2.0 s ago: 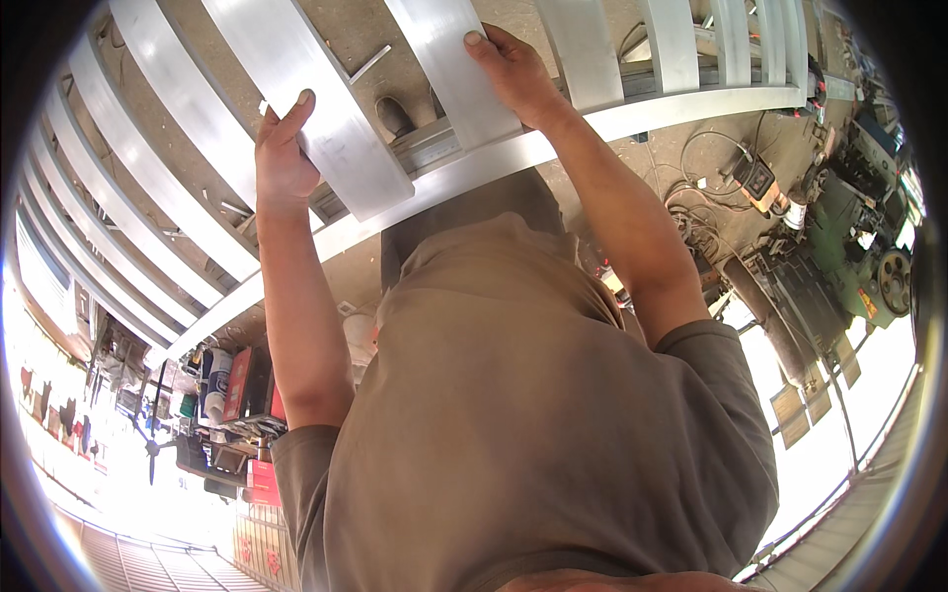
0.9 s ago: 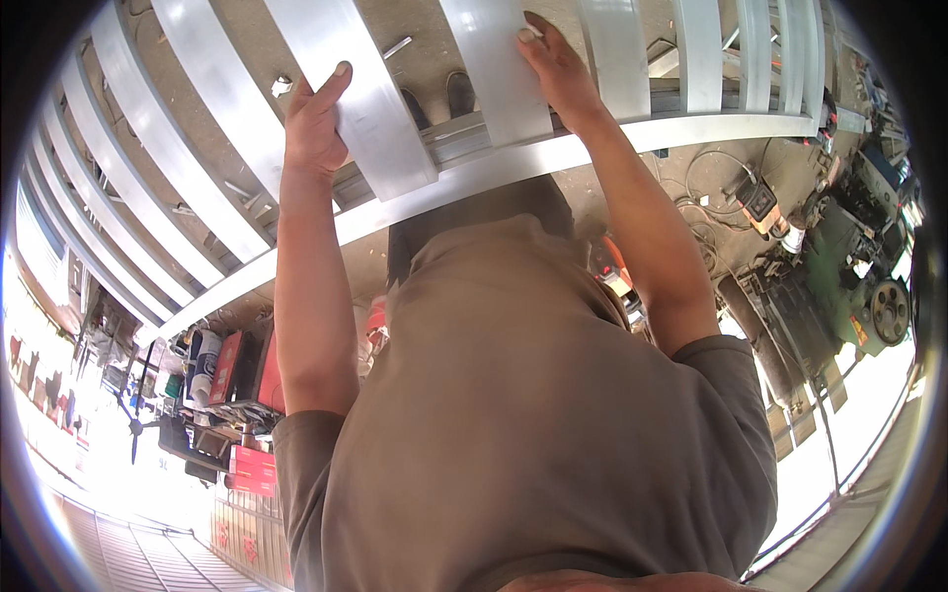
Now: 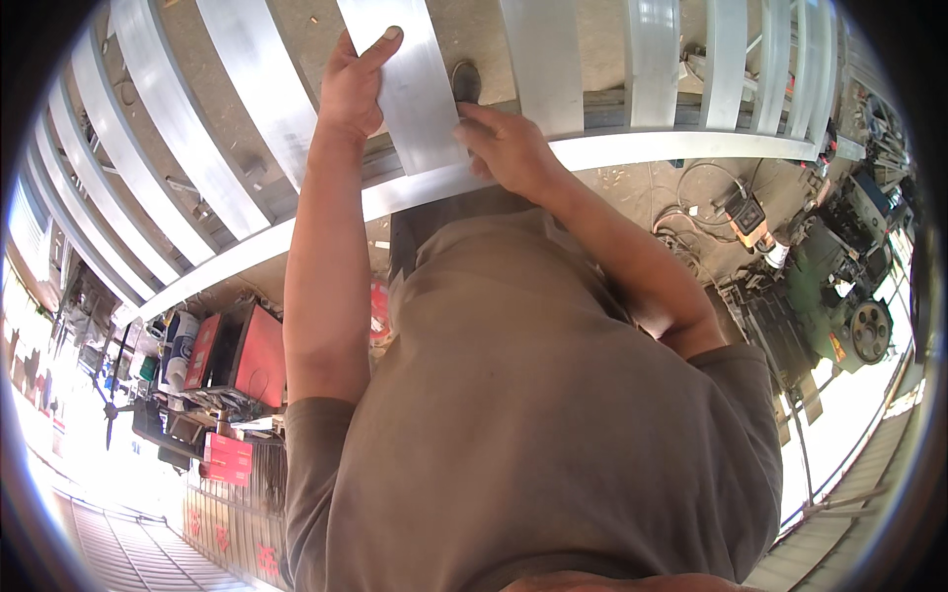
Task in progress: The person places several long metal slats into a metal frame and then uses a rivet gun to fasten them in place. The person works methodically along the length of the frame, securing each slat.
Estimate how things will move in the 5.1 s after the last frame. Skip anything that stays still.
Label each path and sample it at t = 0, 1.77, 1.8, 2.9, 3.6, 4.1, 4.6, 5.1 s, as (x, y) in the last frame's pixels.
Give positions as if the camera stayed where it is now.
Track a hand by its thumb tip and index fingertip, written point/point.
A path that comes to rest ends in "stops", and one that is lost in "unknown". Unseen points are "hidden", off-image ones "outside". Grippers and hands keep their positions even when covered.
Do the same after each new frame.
long aluminum slat: (406, 67) (412, 63) (411, 63) outside stops
left hand: (399, 29)/(389, 20) (403, 33)/(389, 21) (403, 31)/(389, 21) (340, 177)/(293, 143) (405, 203)/(375, 167) (570, 222)/(583, 198) (714, 221)/(739, 202) (764, 160)/(787, 136)
right hand: (460, 132)/(459, 116) (479, 140)/(464, 123) (480, 139)/(465, 122) (484, 188)/(485, 174) (526, 187)/(533, 189) (609, 234)/(609, 229) (639, 264)/(637, 262) (716, 243)/(713, 240)

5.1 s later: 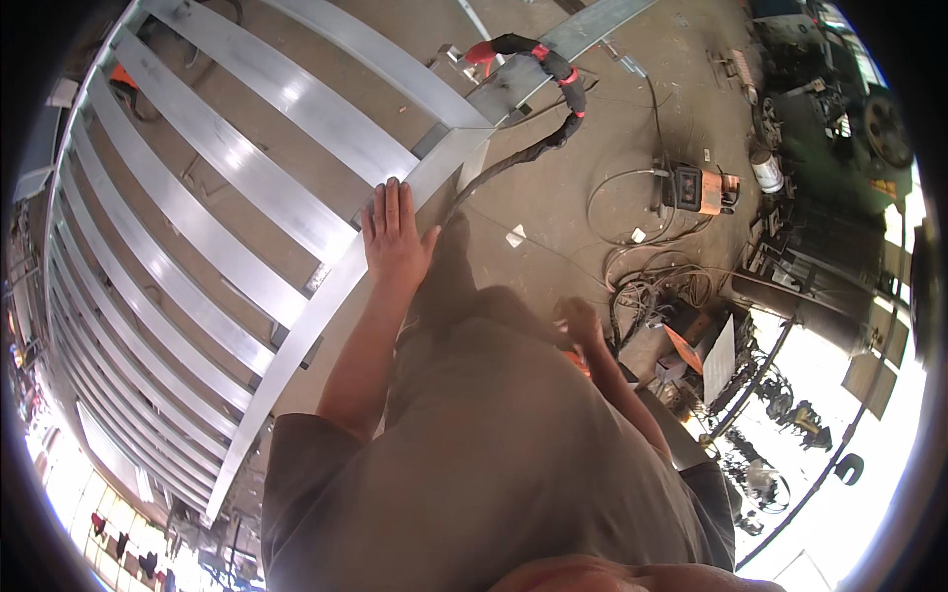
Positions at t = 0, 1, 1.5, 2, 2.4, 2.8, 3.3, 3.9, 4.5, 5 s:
silver welding gun with red-taped handle: (471, 56) (471, 56) (471, 56) (471, 56) (471, 56) (474, 60) (453, 21) outside (435, 13) (391, 81)
left hand: (433, 227)/(404, 184) (382, 189)/(348, 186) (387, 186)/(353, 188) (388, 184)/(354, 184) (387, 183)/(352, 183) (377, 186)/(346, 178) (375, 187)/(349, 174) (378, 178)/(351, 167) (377, 134)/(319, 91) (376, 134)/(325, 92)
right hand: (551, 316)/(553, 311) (478, 139)/(474, 129) (459, 159)/(430, 136) (458, 168)/(429, 148) (472, 65)/(460, 50) (474, 59)/(491, 65) (472, 28)/(475, 29) outside (462, 2)/(463, 16) (399, 76)/(416, 84)

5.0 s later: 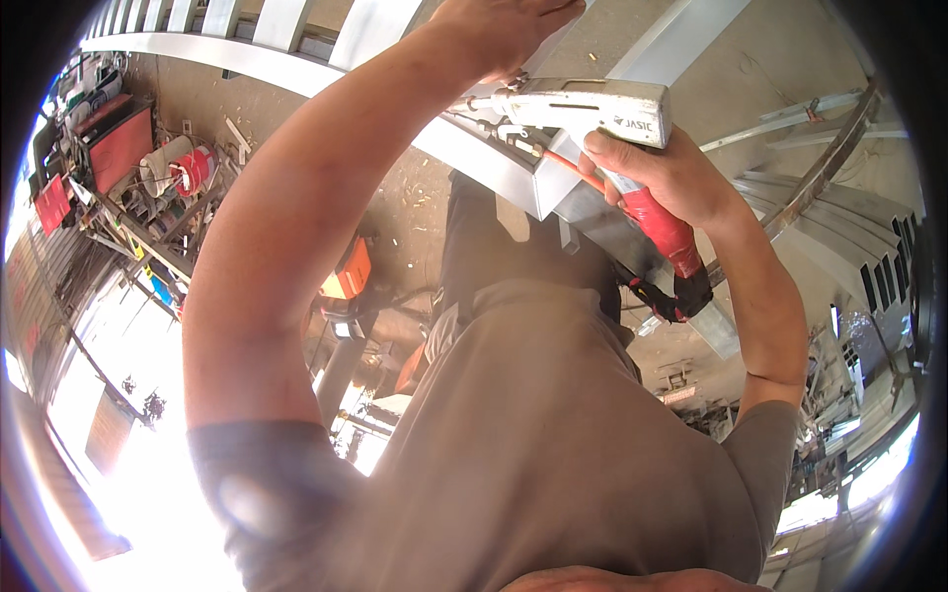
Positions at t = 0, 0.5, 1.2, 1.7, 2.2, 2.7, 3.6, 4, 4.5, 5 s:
silver welding gun with red-taped handle: (590, 114) (572, 107) (571, 110) (571, 114) (578, 118) (585, 122) (599, 133) (607, 139) (616, 145) (623, 153)
right hand: (590, 140)/(585, 150) (572, 129)/(579, 161) (566, 140)/(564, 152) (568, 145)/(559, 143) (574, 149)/(569, 154) (584, 152)/(570, 151) (595, 161)/(570, 140) (606, 170)/(597, 173) (614, 179)/(591, 160) (622, 186)/(608, 181)

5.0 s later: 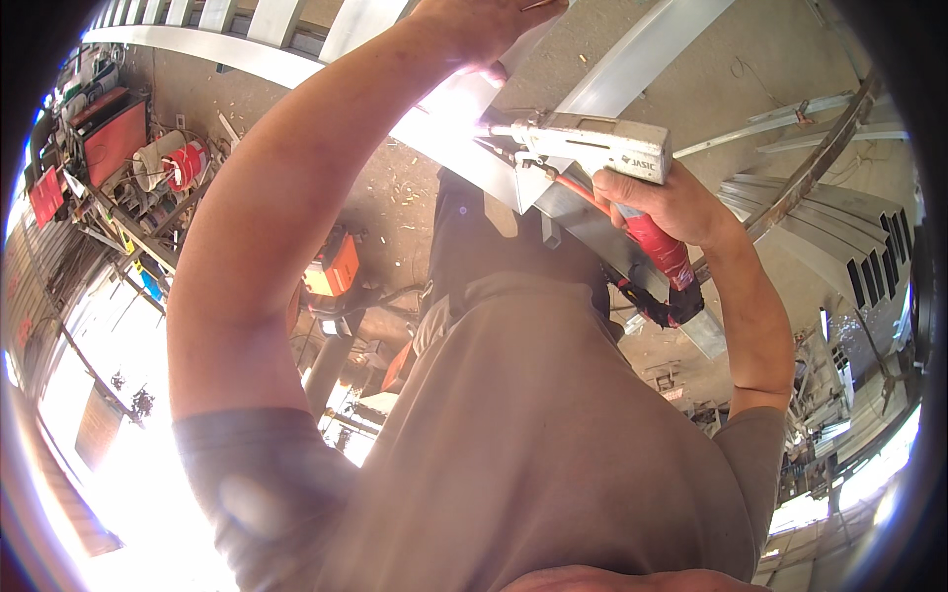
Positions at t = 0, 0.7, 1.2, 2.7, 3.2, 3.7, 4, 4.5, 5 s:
long aluminum slat: (364, 22) (364, 22) (364, 22) outside outside outside outside outside outside
silver welding gun with red-taped handle: (600, 147) (607, 159) (666, 201) (532, 65) (528, 64) (528, 65) (528, 63) (467, 33) (423, 17)
left hand: (510, 54)/outside (520, 52)/outside outside (411, 34)/outside (410, 34)/outside (412, 32)/outside (413, 31)/outside (404, 20)/outside (399, 20)/outside
right hand: (597, 178)/(585, 174) (604, 191)/(584, 169) (665, 241)/(653, 228) (513, 84)/(529, 71) (511, 86)/(524, 70) (507, 85)/(526, 72) (509, 83)/(524, 69) (448, 54)/(456, 49) (401, 28)/(413, 35)

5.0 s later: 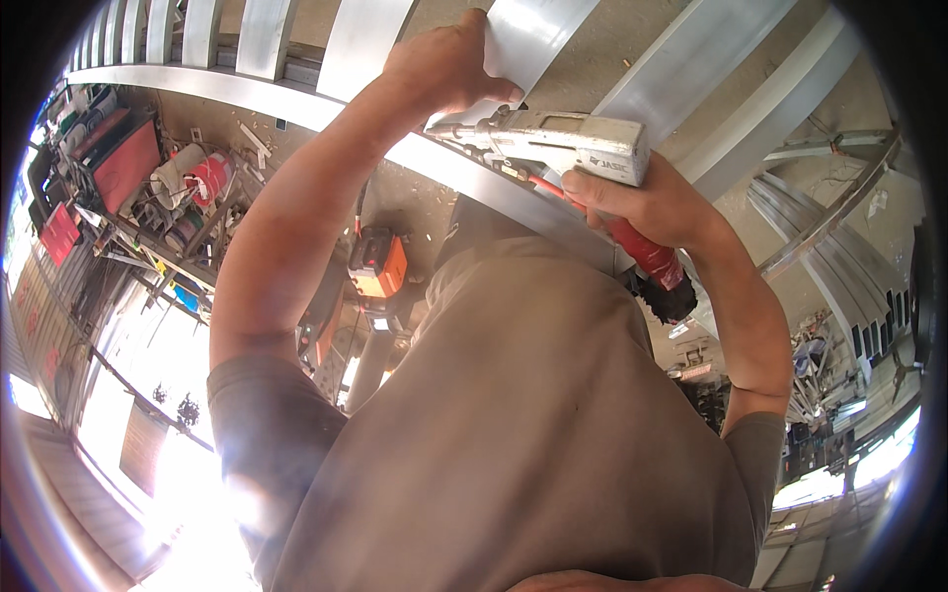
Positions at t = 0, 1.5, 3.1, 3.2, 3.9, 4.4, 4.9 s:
long aluminum slat: (529, 33) (529, 31) (532, 29) (533, 30) (534, 30) (533, 30) (523, 1)
silver welding gun with red-taped handle: (573, 148) (572, 151) (599, 169) (602, 173) (616, 184) (623, 190) (671, 214)
left hand: (506, 96)/(470, 34) (512, 95)/(474, 38) (508, 94)/(468, 37) (508, 94)/(468, 38) (510, 95)/(467, 37) (509, 93)/(468, 34) (460, 14)/outside
right hand: (567, 181)/(550, 150) (564, 187)/(542, 150) (593, 207)/(578, 184) (597, 210)/(581, 179) (609, 223)/(604, 208) (618, 231)/(605, 200) (672, 262)/(664, 234)

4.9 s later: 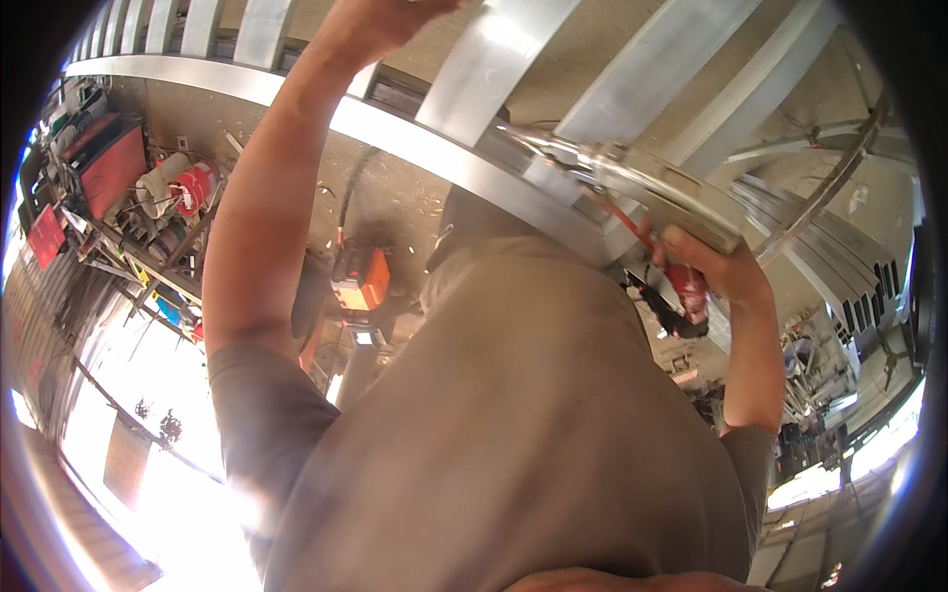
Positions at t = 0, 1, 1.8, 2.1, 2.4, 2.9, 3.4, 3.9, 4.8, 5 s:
long aluminum slat: (360, 81) (384, 15) (383, 15) (386, 12) (387, 10) (387, 8) stops
silver welding gun with red-taped handle: (659, 192) (585, 105) (562, 83) (558, 79) (555, 75) (553, 83) (557, 88) (602, 106) (615, 119) (566, 85)
left hand: (457, 9)/outside (383, 52)/(360, 6) (381, 49)/(363, 12) (380, 52)/(362, 16) (382, 50)/(363, 17) (383, 51)/(362, 18) (388, 58)/(347, 10) (396, 89)/(329, 29) (367, 48)/outside (385, 16)/outside
right hand: (664, 237)/(653, 215) (575, 155)/(579, 144) (555, 120)/(556, 110) unknown

